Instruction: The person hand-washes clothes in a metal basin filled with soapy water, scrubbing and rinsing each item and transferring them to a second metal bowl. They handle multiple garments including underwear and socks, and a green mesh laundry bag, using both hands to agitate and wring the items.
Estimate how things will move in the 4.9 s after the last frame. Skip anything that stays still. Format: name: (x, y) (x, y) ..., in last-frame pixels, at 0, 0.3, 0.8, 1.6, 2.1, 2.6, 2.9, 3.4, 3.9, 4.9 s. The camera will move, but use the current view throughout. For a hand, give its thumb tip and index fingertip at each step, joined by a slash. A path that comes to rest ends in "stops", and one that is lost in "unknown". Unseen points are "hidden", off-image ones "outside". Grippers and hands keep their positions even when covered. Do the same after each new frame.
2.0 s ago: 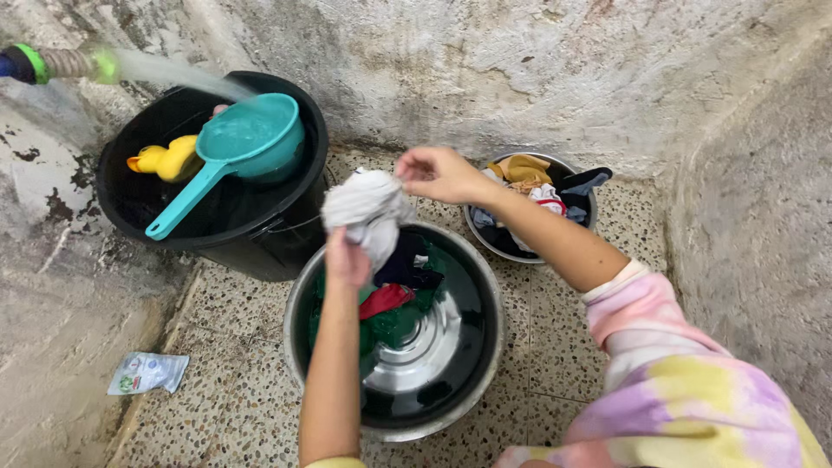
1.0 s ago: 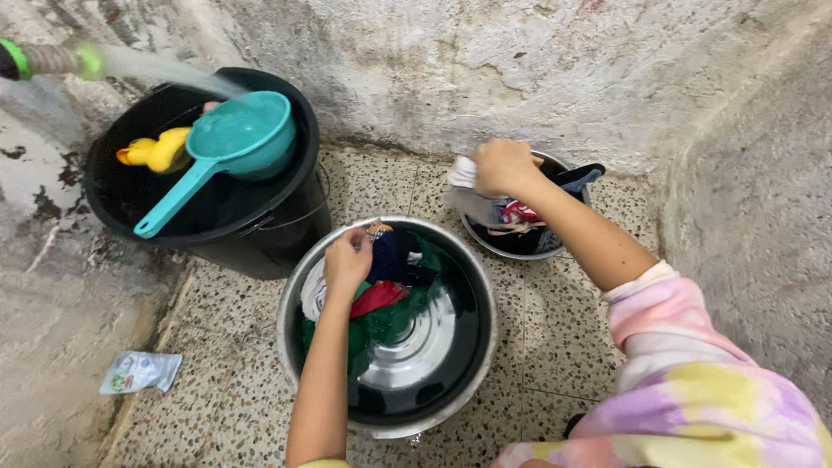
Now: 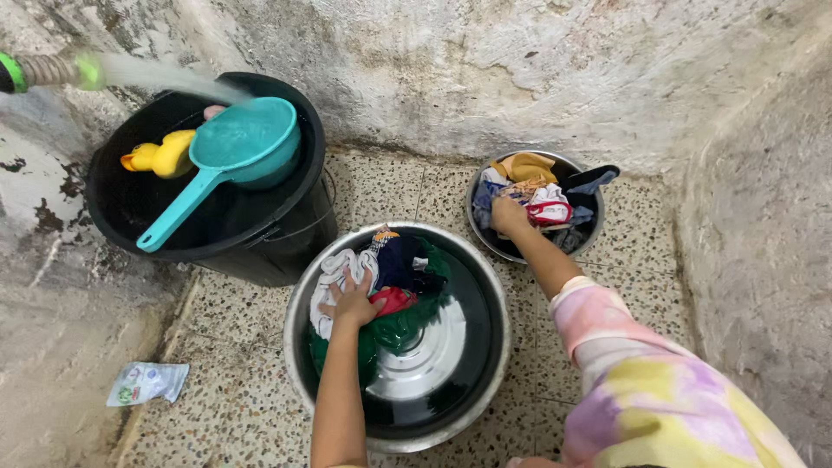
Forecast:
grey underwear with blue lettered waistband: (487, 199) (500, 187) (382, 217) (326, 266) stops
mustard and peach bra: (525, 172) (507, 188) (453, 239) (437, 239) (422, 232) (332, 288) stops
white underwear with red trim: (549, 207) (549, 207) (549, 207) (532, 210) (504, 167) (386, 250) (411, 273) (418, 275) stops
light grey garment: hidden hidden (506, 197) (506, 197) (506, 197) (506, 197) (506, 197) (486, 192) (495, 173) (389, 272)
left hand: (388, 304)/(370, 272) (385, 302)/(370, 269) (393, 243)/(359, 207) (434, 263)/(400, 227) (388, 235)/(393, 234) (383, 265)/(341, 232) (396, 309)/(408, 265) (401, 303)/(411, 271) (403, 285)/(416, 259) (392, 278)/(377, 255)
right hand: (492, 216)/(495, 208) (508, 155)/(521, 144) (398, 195)/(389, 173) (532, 235)/(534, 198) (511, 153)/(523, 144) (398, 243)/(388, 224) (457, 190)/(458, 184) (496, 223)/(508, 186) (511, 166)/(527, 153) (482, 190)/(483, 183)

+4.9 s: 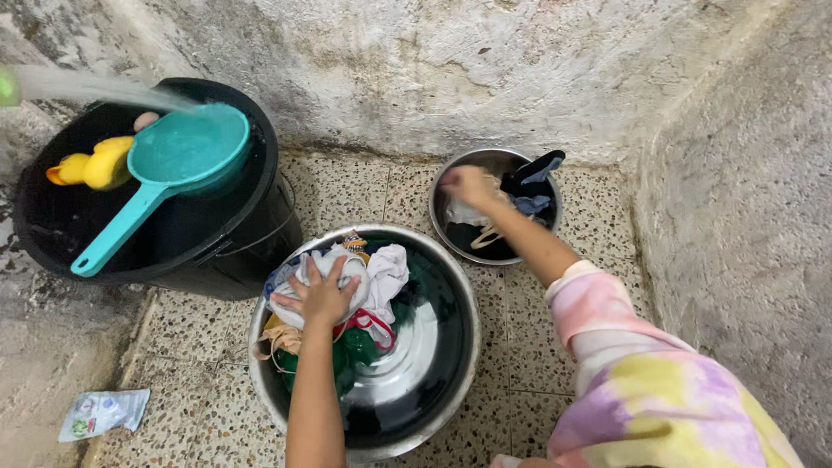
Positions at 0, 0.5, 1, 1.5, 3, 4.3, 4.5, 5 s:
light grey garment: (325, 283) (284, 325) stops
blue-grey briefs with navy waistband: (533, 182) (541, 174) (337, 226) (330, 278) (317, 285) hidden hidden hidden
beige strappy bra: (491, 226) (491, 226) (491, 226) (491, 226) (313, 165) (317, 273) stops
dark grey underwear with black waistband: hidden hidden hidden (462, 242) (341, 233) (357, 294) stops
pink sock with orange cuff: hidden hidden hidden hidden (489, 255) (460, 210) (457, 206) (374, 337)
black sock: hidden hidden hidden hidden (465, 254) (470, 248) (471, 229) (392, 349)
left hand: (359, 283)/(342, 261) (358, 280)/(342, 259) (359, 281)/(316, 243) (342, 294)/(328, 276) (333, 303)/(322, 283) (368, 300)/(327, 257) (368, 300)/(328, 257) (347, 294)/(326, 263)
right hand: (445, 189)/(446, 182) (511, 186)/(517, 185) (395, 145)/(401, 141) (438, 206)/(448, 186) (356, 142)/(354, 124) (468, 247)/(475, 234) (465, 223)/(470, 211) (412, 331)/(394, 320)

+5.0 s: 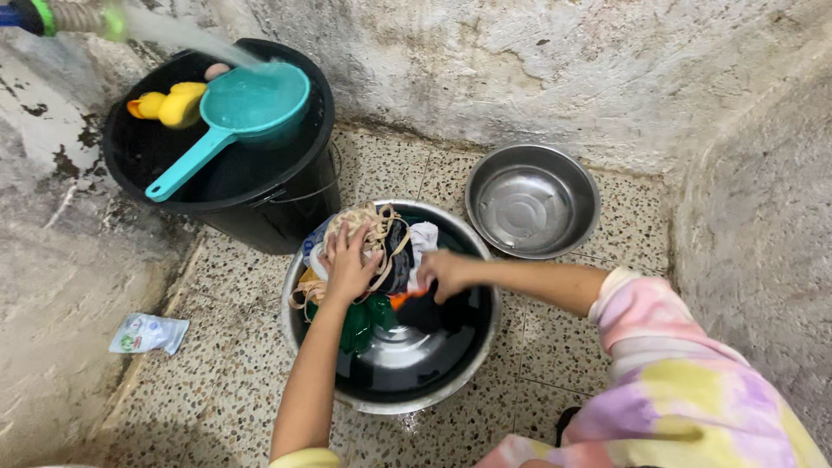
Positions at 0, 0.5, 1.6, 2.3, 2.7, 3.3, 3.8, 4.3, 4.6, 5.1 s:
pink sock with orange cuff: (410, 294) (414, 302) (417, 289) (443, 298) (442, 290) (432, 298) stops
black sock: (421, 312) (442, 329) (432, 340) stops
small steel bowl: (532, 202) (532, 202) (532, 202) (520, 105) (528, 98) (546, 182) (536, 198) (539, 196) (532, 187) (532, 187)
left hand: (382, 257)/(367, 224) (397, 247)/(425, 246) (435, 352)/(505, 410) (436, 304)/(438, 285) (430, 315)/(446, 295) (431, 319)/(442, 300) (428, 322)/(441, 302) (427, 325)/(443, 300) (428, 320)/(439, 298) (360, 251)/(359, 249)
right hand: (440, 303)/(423, 290) (431, 316)/(416, 302) (581, 241)/(603, 230) (602, 125)/(595, 88) (608, 111)/(613, 71) (593, 212)/(623, 192) (579, 225)/(602, 211) (577, 228)/(600, 214) (573, 221)/(614, 228) (310, 168)/(306, 127)

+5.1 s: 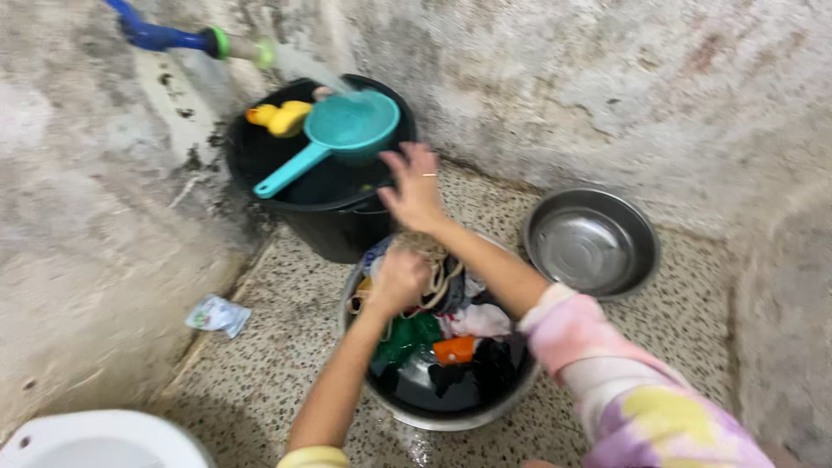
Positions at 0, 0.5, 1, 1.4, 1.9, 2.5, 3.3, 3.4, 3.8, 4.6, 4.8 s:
pink sock with orange cuff: (471, 331) (471, 331) (471, 331) (471, 331) (465, 342) (464, 352) (448, 357) (453, 361) (455, 366) (406, 283) (388, 294)
blue plastic tap handle: (125, 10) (125, 10) (158, 11) hidden hidden hidden hidden hidden hidden hidden hidden
left hand: (423, 278)/(423, 277) (157, 51)/(111, 38) (161, 46)/(150, 10) (340, 197)/(314, 170) (443, 362)/(430, 356) (426, 347)/(432, 341) (429, 360)/(424, 353) (429, 371)/(429, 367) (450, 344)/(442, 345) (372, 283)/(411, 269) (368, 274)/(393, 266)
right hand: (388, 196)/(392, 160) (336, 180)/(337, 161) (336, 185)/(335, 171) (334, 193)/(332, 180) (448, 338)/(445, 332) (453, 350)/(450, 344) (449, 345)/(438, 335) (461, 369)/(444, 342) (457, 378)/(439, 363) (416, 270)/(400, 238) (396, 332)/(392, 292)

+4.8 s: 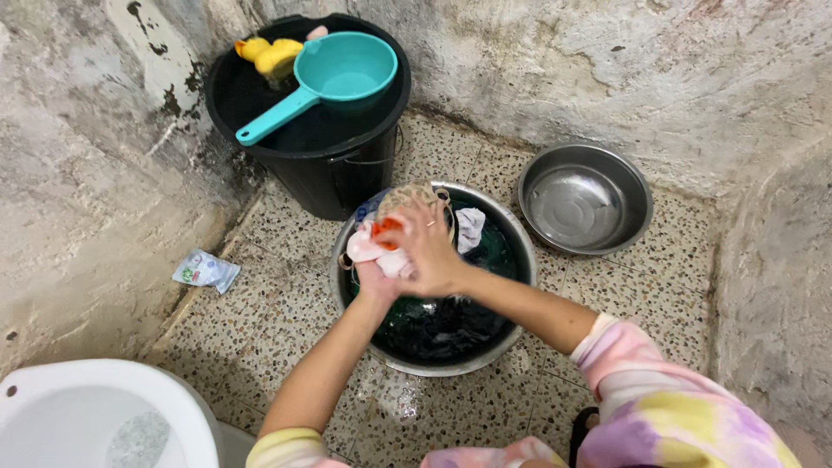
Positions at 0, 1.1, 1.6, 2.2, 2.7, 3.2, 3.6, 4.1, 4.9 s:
pink sock with orange cuff: (381, 247) (517, 148) (588, 190) (569, 224) stops
black sock: (458, 328) (458, 328) (458, 328) (458, 328) (444, 332) (440, 271) (444, 312) (435, 333) (434, 250)
left hand: (362, 224)/(387, 217) (409, 206)/(404, 198) (395, 219)/(383, 212) (410, 266)/(399, 268) (425, 335)/(425, 325) (436, 268)/(426, 259) (427, 323)/(426, 323) (427, 302)/(439, 306) (419, 218)/(434, 223)
right hand: (391, 278)/(387, 238) (537, 125)/(536, 135) (568, 187)/(586, 191) (526, 218)/(530, 212) (462, 329)/(455, 320) (444, 275)/(448, 262) (439, 309)/(436, 303) (441, 320)/(433, 313) (444, 214)/(433, 224)

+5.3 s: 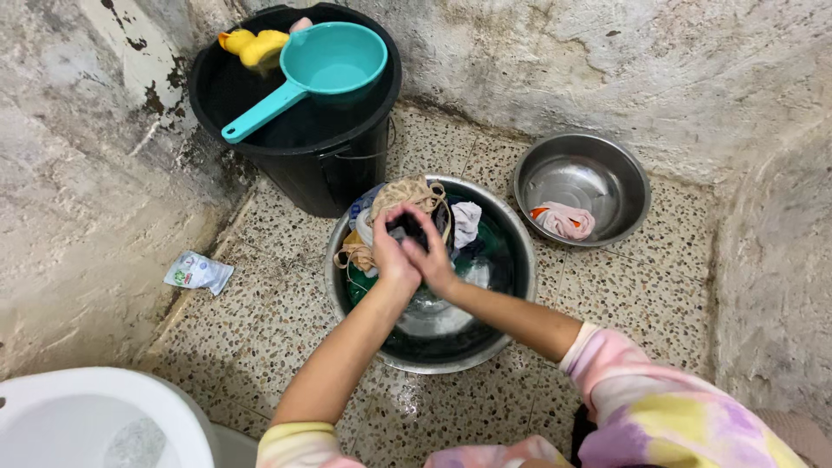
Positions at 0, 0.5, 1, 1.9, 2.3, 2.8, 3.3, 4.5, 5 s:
beige strappy bra: (407, 195) (407, 195) (407, 195) (413, 203) (430, 235) (441, 287) (466, 312) (455, 288) (449, 281)
dark grey underwear with black waistband: (430, 230) (430, 230) (430, 230) (430, 230) (430, 230) (430, 230) (422, 250) (405, 316) (413, 331)
black sock: (407, 230) (409, 237) (442, 210) (566, 192) stops
left hand: (381, 214)/(395, 211) (390, 222)/(396, 229) (410, 209)/(414, 206) (388, 183)/(383, 177) (415, 186)/(415, 181) (417, 254)/(419, 242) (418, 272)/(423, 268) (415, 341)/(419, 327) (422, 260)/(441, 261)
right hand: (406, 237)/(405, 208) (387, 230)/(403, 239) (451, 183)/(452, 191) (514, 171)/(520, 151) (444, 215)/(422, 184) (438, 317)/(423, 297) (462, 310)/(456, 302) (454, 319)/(440, 312) (451, 265)/(445, 256)

